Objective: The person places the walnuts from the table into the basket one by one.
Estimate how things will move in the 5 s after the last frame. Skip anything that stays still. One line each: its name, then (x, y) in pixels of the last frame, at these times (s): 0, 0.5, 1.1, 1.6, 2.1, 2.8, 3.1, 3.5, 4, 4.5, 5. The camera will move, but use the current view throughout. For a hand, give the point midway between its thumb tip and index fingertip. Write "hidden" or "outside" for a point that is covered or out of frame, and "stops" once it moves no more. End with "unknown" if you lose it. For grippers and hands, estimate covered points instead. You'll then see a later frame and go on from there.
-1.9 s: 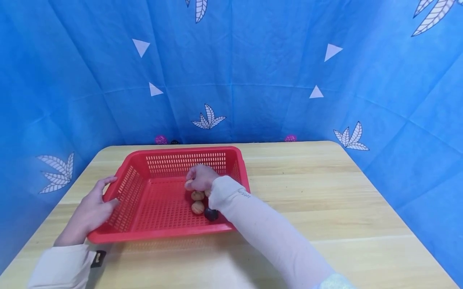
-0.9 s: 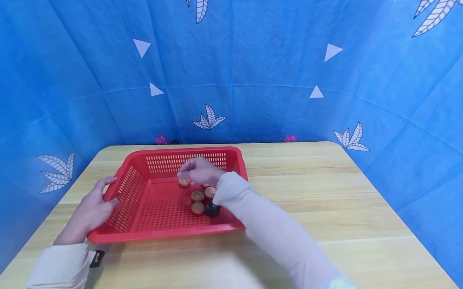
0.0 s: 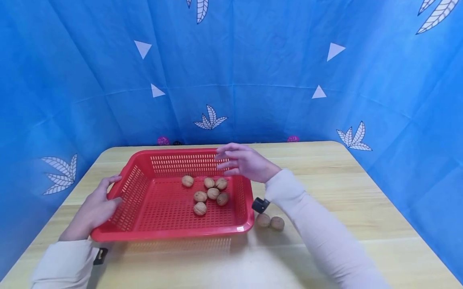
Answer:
light brown walnut: (277, 223) (277, 223) (277, 223) (278, 222) (278, 214) (281, 197) (278, 184) (270, 176) (260, 170) (245, 164) (227, 160)
right hand: (217, 154) (256, 167) (271, 204) (271, 219) (273, 212) (278, 193) (274, 182) (266, 173) (255, 166) (240, 161) (222, 156)

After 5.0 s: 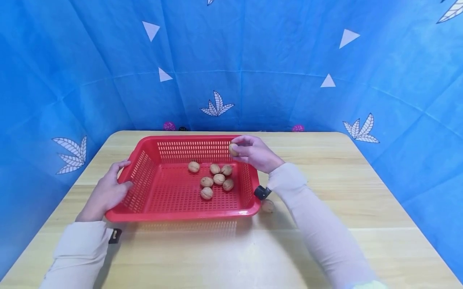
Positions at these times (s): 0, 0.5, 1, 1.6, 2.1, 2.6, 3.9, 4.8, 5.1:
light brown walnut: (234, 150) (217, 150) (202, 154) (204, 166) (197, 176) stops
light brown walnut: (268, 206) (268, 206) hidden hidden hidden hidden (267, 206) (271, 184) (271, 174)
right hand: (228, 145) (211, 145) (195, 152) (197, 166) (196, 170) (196, 152) (259, 202) (265, 184) (266, 174)

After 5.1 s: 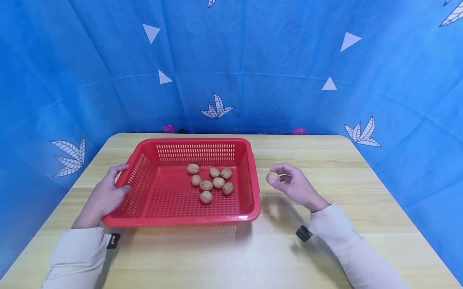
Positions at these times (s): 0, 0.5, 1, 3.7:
light brown walnut: (272, 177) (260, 167) (242, 157) (175, 211)
right hand: (266, 177) (255, 165) (238, 152) (184, 192)

